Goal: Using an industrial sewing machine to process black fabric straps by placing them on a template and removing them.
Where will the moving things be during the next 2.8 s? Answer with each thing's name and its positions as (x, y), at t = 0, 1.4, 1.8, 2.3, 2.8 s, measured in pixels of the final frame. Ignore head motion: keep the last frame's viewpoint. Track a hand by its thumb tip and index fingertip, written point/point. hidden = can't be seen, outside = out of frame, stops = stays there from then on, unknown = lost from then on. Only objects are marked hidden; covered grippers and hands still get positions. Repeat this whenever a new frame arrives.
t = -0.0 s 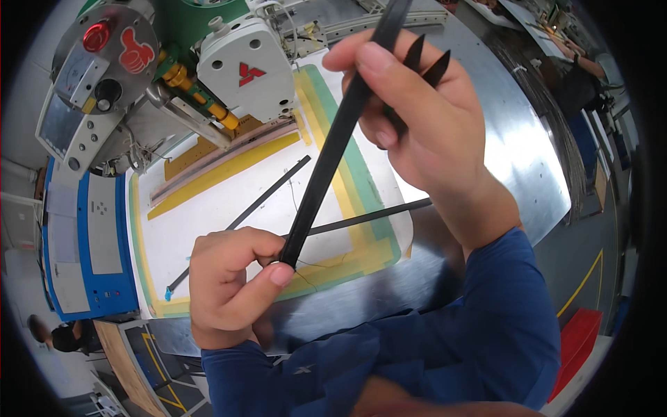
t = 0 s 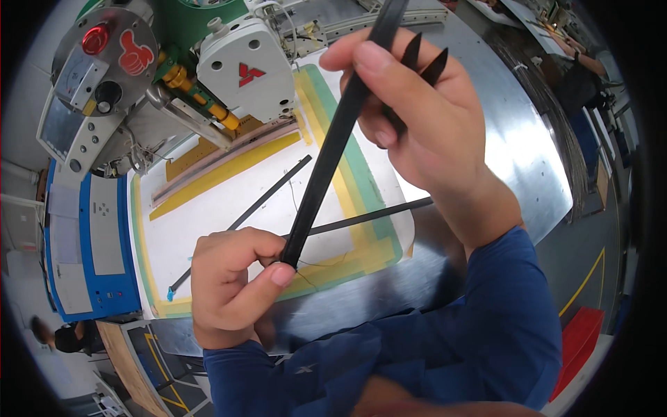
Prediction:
black fabric strap with blue tip: (337, 139) (368, 111) (385, 102) (413, 97) (555, 146)
black thread snips: (418, 69) (461, 36) (493, 23) (538, 27) hidden
left hand: (286, 271)/(281, 257) (308, 302)/(280, 290) (302, 301)/(282, 288) (311, 290)/(299, 280) (336, 220)/(333, 215)
right hand: (363, 48)/(320, 62) (413, 5)/(367, 17) outside outside unknown

